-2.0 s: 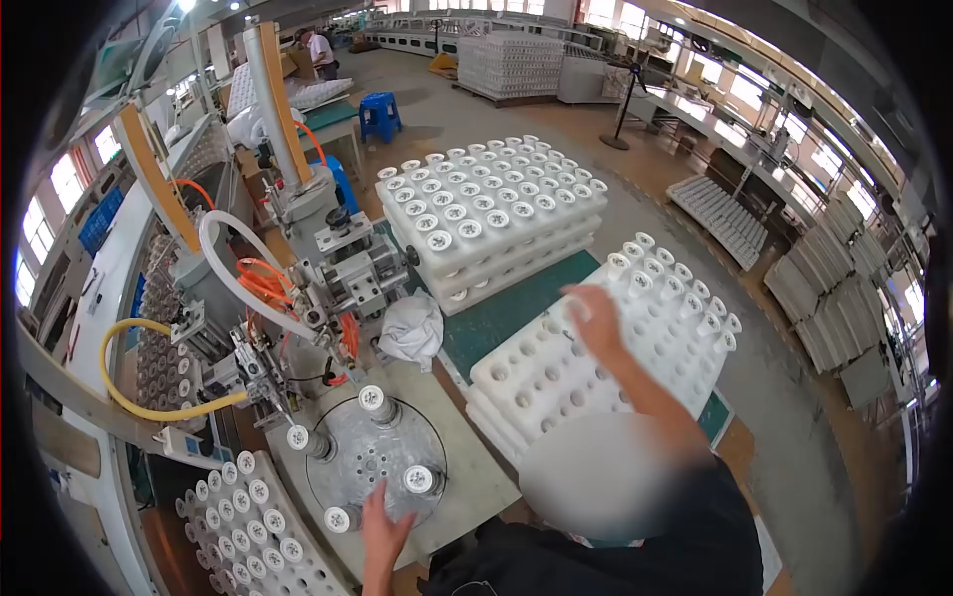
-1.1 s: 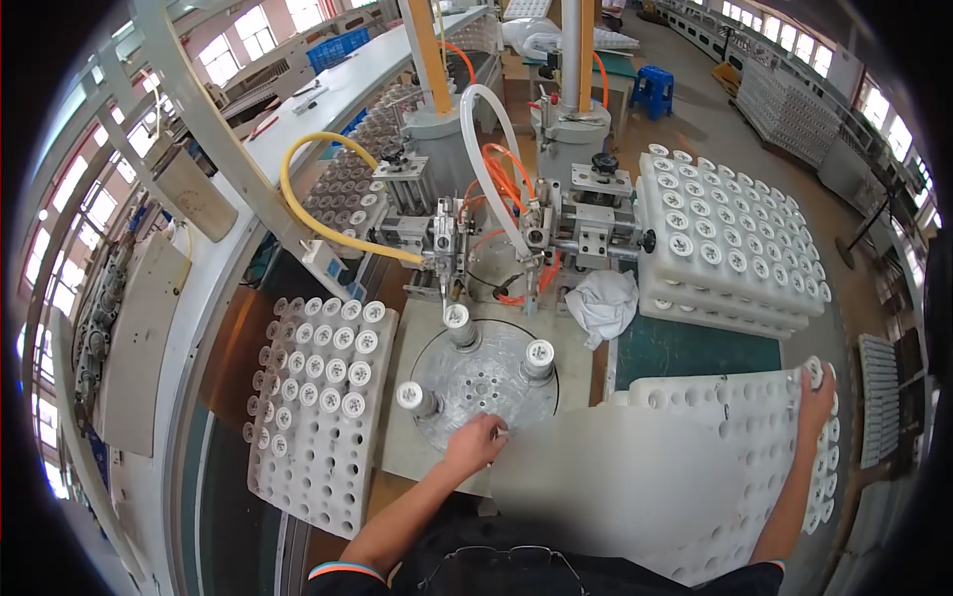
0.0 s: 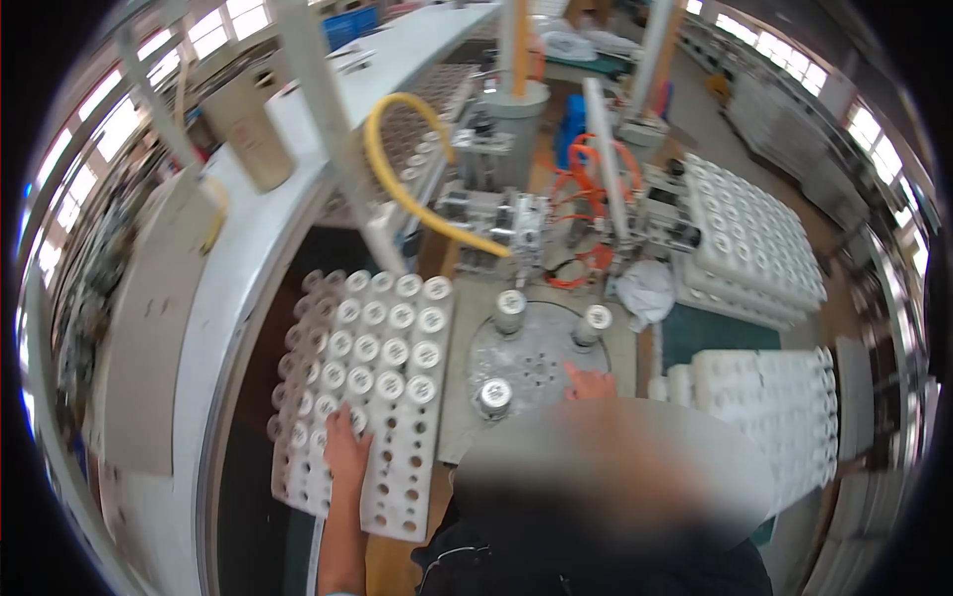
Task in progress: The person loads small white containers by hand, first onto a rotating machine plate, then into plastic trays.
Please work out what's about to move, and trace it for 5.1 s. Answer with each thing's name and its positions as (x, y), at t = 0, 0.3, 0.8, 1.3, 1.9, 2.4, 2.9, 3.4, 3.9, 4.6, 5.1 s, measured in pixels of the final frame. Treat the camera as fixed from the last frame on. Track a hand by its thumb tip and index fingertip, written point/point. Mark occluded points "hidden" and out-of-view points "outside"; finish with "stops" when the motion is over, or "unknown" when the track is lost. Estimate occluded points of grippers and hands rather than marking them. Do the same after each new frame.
small white container: (597, 317) (597, 317) (660, 406) hidden hidden hidden hidden hidden hidden hidden hidden
small white container: (511, 302) (511, 302) (511, 302) (511, 302) (488, 351) (440, 451) (384, 426) hidden hidden hidden hidden
small white container: (496, 393) (496, 393) (496, 393) (496, 393) (496, 393) (496, 393) (496, 393) (496, 393) (628, 406) hidden hidden
small white container: hidden hidden (515, 305) (515, 305) (515, 305) (515, 305) (515, 305) (515, 305) (515, 305) (612, 389) (510, 455)
small white container: hidden hidden hidden (819, 357) (772, 332) (505, 396) (618, 308) stops
small white container: hidden hidden hidden hidden hidden hidden hidden (594, 405) (509, 309) stops
small white container: hidden hidden hidden hidden hidden hidden hidden hidden hidden (800, 371) (516, 383)
left hand: (368, 439)/(344, 406) (365, 460)/(338, 423) (609, 428)/(619, 384) (593, 443)/(590, 432) (613, 403)/(612, 372) (456, 470)/(430, 440) (399, 451)/(377, 411) (486, 440)/(482, 418) (608, 421)/(609, 402) (617, 403)/(612, 373) (519, 468)/(508, 436)
right hand: (561, 395)/(565, 362) (542, 422)/(549, 387) (804, 357)/(815, 347) (813, 356)/(823, 353) (772, 335)/(777, 318) (497, 410)/(499, 375) (566, 409)/(564, 381) (634, 409)/(642, 383) (818, 413)/(832, 405) (802, 371)/(813, 356) (518, 405)/(517, 369)

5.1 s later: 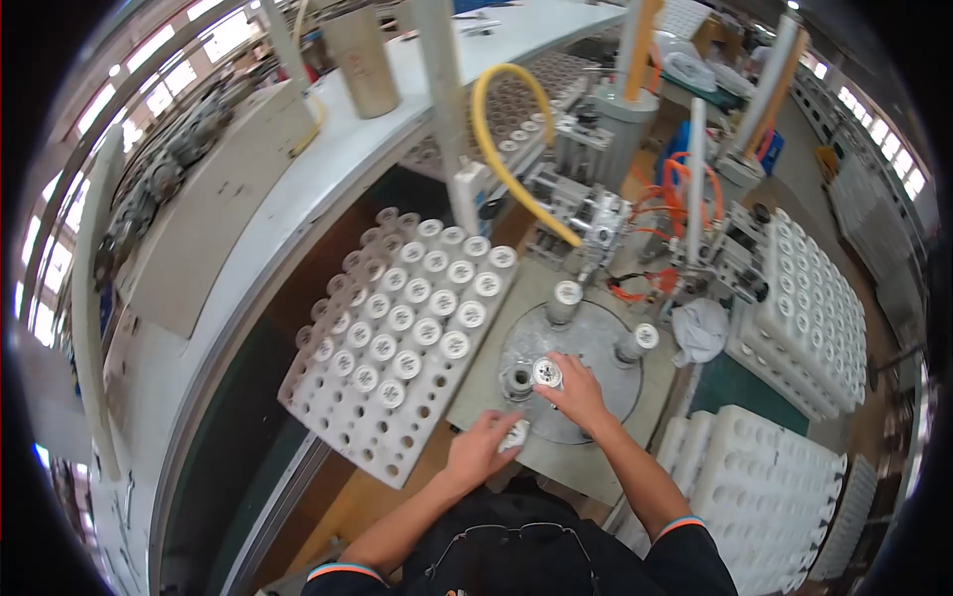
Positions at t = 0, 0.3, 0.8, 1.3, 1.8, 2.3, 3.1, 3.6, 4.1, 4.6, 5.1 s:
small white container: (514, 435) (435, 386) (439, 377) stops
small white container: (646, 337) (646, 337) (646, 337) (646, 337) (651, 442) hidden hidden hidden hidden hidden hidden
small white container: (567, 292) (567, 292) (567, 292) (567, 292) (567, 292) (620, 421) (323, 412) hidden hidden hidden hidden
small white container: (546, 372) (529, 373) (555, 298) (555, 298) (555, 298) (555, 298) (555, 298) (555, 298) (555, 298) (571, 415) hidden
small white container: hidden hidden (575, 451) (612, 394) (644, 335) (644, 335) (644, 335) (644, 335) (644, 335) (644, 335) (594, 420)
small white container: hidden hidden hidden hidden hidden (800, 560) (536, 374) (566, 294) stops
left hand: (517, 451)/(519, 415) (439, 400)/(426, 368) (442, 413)/(442, 369) (467, 428)/(467, 398) (609, 437)/(627, 413) (607, 439)/(635, 400) (336, 428)/(318, 394) (298, 384)/(284, 348) (335, 382)/(327, 354) (600, 443)/(616, 420) (603, 440)/(623, 401)
right hand: (540, 391)/(552, 356) (514, 390)/(530, 353) (579, 429)/(598, 405) (498, 382)/(499, 340) (802, 524)/(817, 521) (796, 560)/(810, 560) (518, 389)/(527, 357) (562, 424)/(589, 396) (498, 374)/(502, 336) (809, 496)/(822, 492) (805, 555)/(815, 559)

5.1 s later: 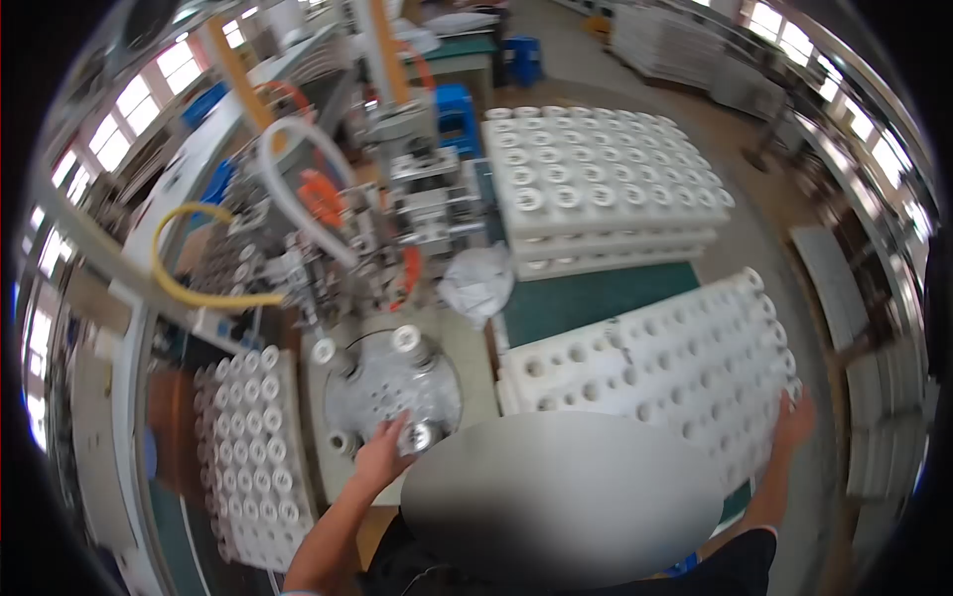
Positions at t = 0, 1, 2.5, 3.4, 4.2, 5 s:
small white container: (418, 437) (253, 554) hidden hidden hidden hidden
small white container: (407, 340) (407, 340) (351, 455) hidden hidden hidden
small white container: (325, 352) (325, 352) (325, 352) (294, 510) hidden hidden
small white container: (792, 390) (382, 346) (382, 346) (382, 346) hidden hidden
small white container: hidden hidden hidden (780, 367) (340, 435) (331, 346)
left hand: (413, 459)/(405, 416) (253, 563)/(226, 548) (361, 462)/(357, 446) (317, 528)/(285, 507) (265, 559)/(232, 540) (352, 453)/(346, 437)
right hand: (785, 393)/(803, 386) (329, 433)/(317, 395) (772, 342)/(797, 337) (773, 356)/(799, 359) (326, 451)/(316, 422) (394, 452)/(382, 436)

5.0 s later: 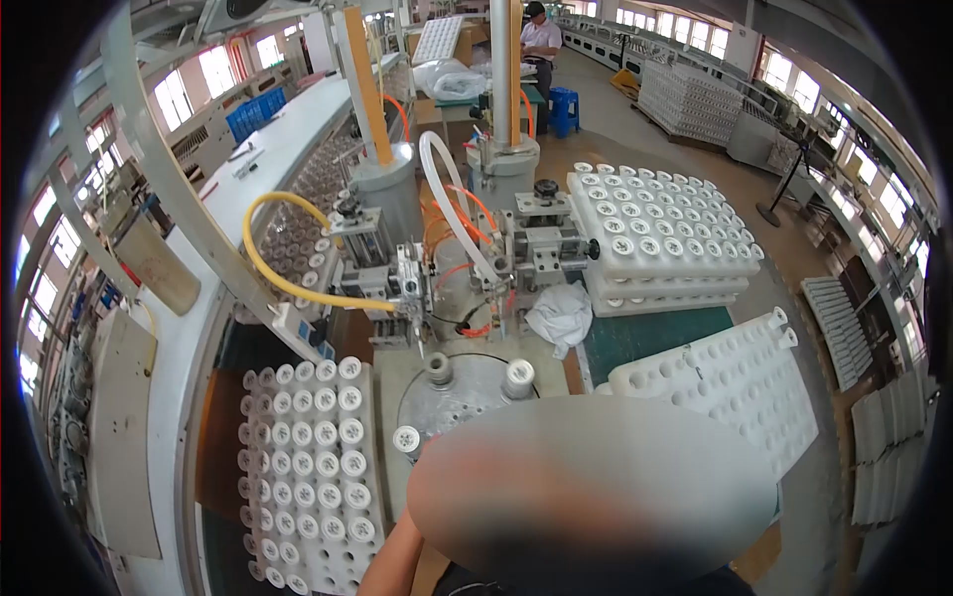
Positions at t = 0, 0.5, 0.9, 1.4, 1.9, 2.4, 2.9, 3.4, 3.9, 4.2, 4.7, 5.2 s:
small white container: (520, 372) (521, 415) (521, 451) (486, 472) (422, 520) (309, 572) (312, 559) hidden hidden hidden hidden hidden
small white container: hidden hidden (411, 374) (411, 374) (411, 374) (411, 374) (411, 374) (411, 374) (411, 374) (411, 374) (440, 506) (335, 564)
small white container: hidden hidden (778, 339) (775, 328) (583, 357) (458, 428) (433, 366) (433, 366) (433, 366) (433, 366) (515, 355) (378, 549)
small white container: hidden hidden hidden hidden hidden hidden (479, 501) (439, 450) (396, 389) stops
left hand: (463, 463)/(459, 447) (447, 457)/(442, 436) (527, 460)/(529, 433) (507, 485)/(482, 457) (448, 533)/(415, 513) (326, 580)/(293, 564) (338, 584)/(298, 561) (403, 550)/(390, 531) (531, 459)/(530, 440) (517, 450)/(511, 426) (458, 519)/(439, 489) (359, 578)/(326, 551)
right hand: (487, 466)/(476, 451) (515, 440)/(510, 413) (783, 332)/(798, 324) (773, 326)/(787, 318) (574, 372)/(576, 331) (429, 469)/(416, 433) (486, 498)/(485, 481) (403, 471)/(384, 448) (556, 411)/(556, 398) (562, 387)/(564, 374) (508, 370)/(508, 343) (382, 567)/(349, 544)

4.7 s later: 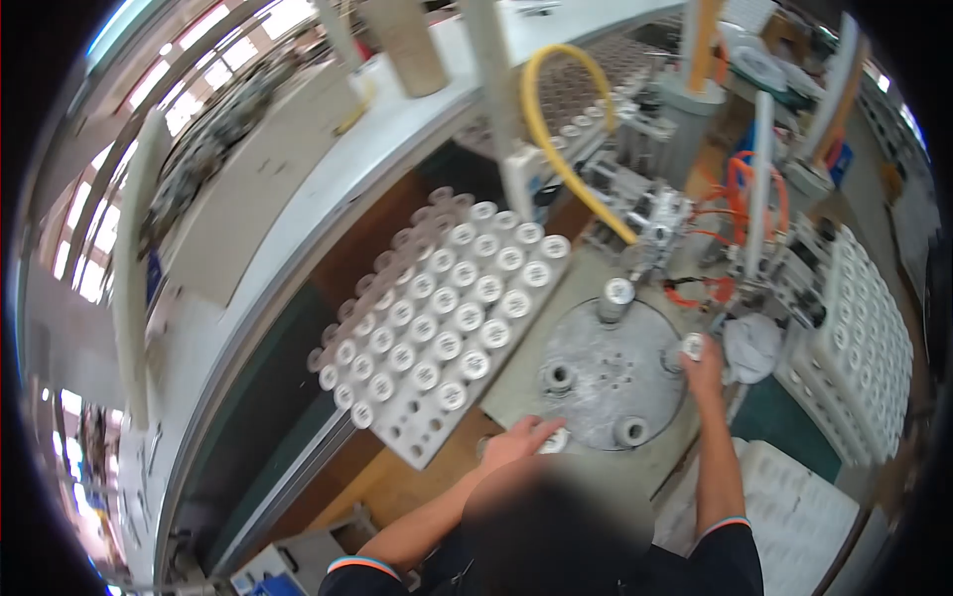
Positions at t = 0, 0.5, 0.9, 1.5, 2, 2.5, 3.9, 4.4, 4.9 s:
white perforated plastic tray: (442, 325) (442, 325) (442, 325) (443, 327) (436, 332) (418, 324) hidden hidden hidden
white perforated plastic tray: (789, 514) (789, 514) (789, 514) (789, 514) (789, 514) (789, 514) (789, 514) (789, 514) (723, 509)
small white container: (474, 364) (474, 364) (474, 364) (481, 363) (492, 358) (431, 385) hidden hidden hidden
small white container: (554, 440) (399, 410) (400, 406) hidden hidden hidden hidden hidden hidden
small white container: (692, 347) (450, 424) (426, 427) (434, 425) (403, 436) (369, 446) hidden hidden hidden
small white container: (618, 292) (618, 292) (618, 292) (694, 355) (358, 440) hidden hidden hidden hidden
left hand: (550, 458)/(561, 421) (407, 433)/(401, 392) (399, 455)/(384, 418) (376, 425)/(389, 418) (377, 418)/(392, 415) (335, 408)/(347, 395) unknown
right hand: (684, 357)/(703, 334) (442, 445)/(433, 407) (492, 426)/(504, 391) (687, 358)/(707, 341) (399, 462)/(395, 428) (454, 435)/(463, 410) unknown

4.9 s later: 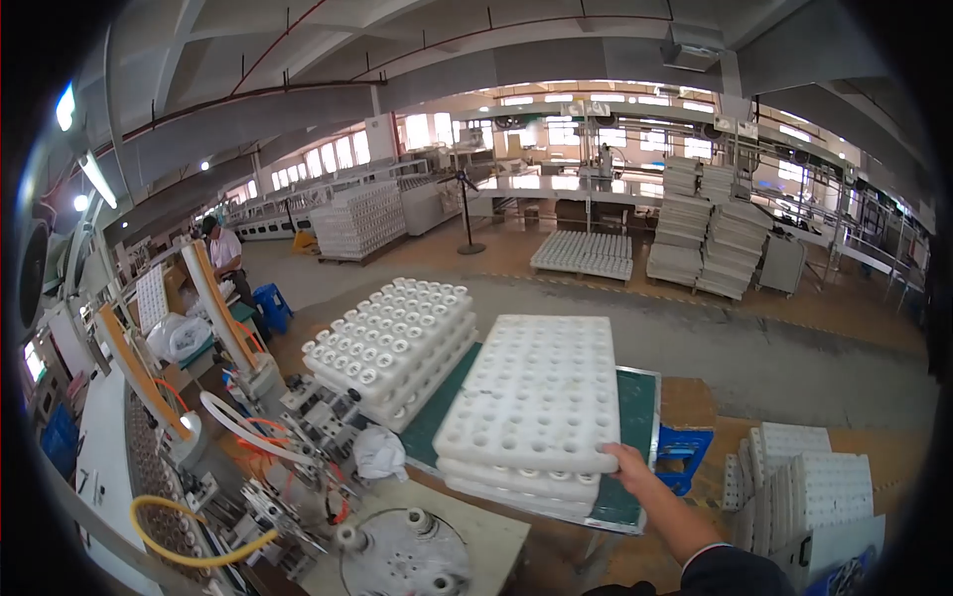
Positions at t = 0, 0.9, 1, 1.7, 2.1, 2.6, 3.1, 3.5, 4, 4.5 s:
white perforated plastic tray: (488, 475) outside outside outside outside outside stops
small white container: hidden (563, 467) (563, 467) (468, 562) outside (315, 542) stops
small white container: hidden hidden hidden (494, 573) (457, 584) (414, 594) outside stops
small white container: hidden hidden hidden hidden hidden (495, 458) (496, 460) (431, 537) (437, 565) outside
small white container: hidden hidden hidden hidden hidden (521, 464) (503, 502) (489, 531) (470, 566) hidden

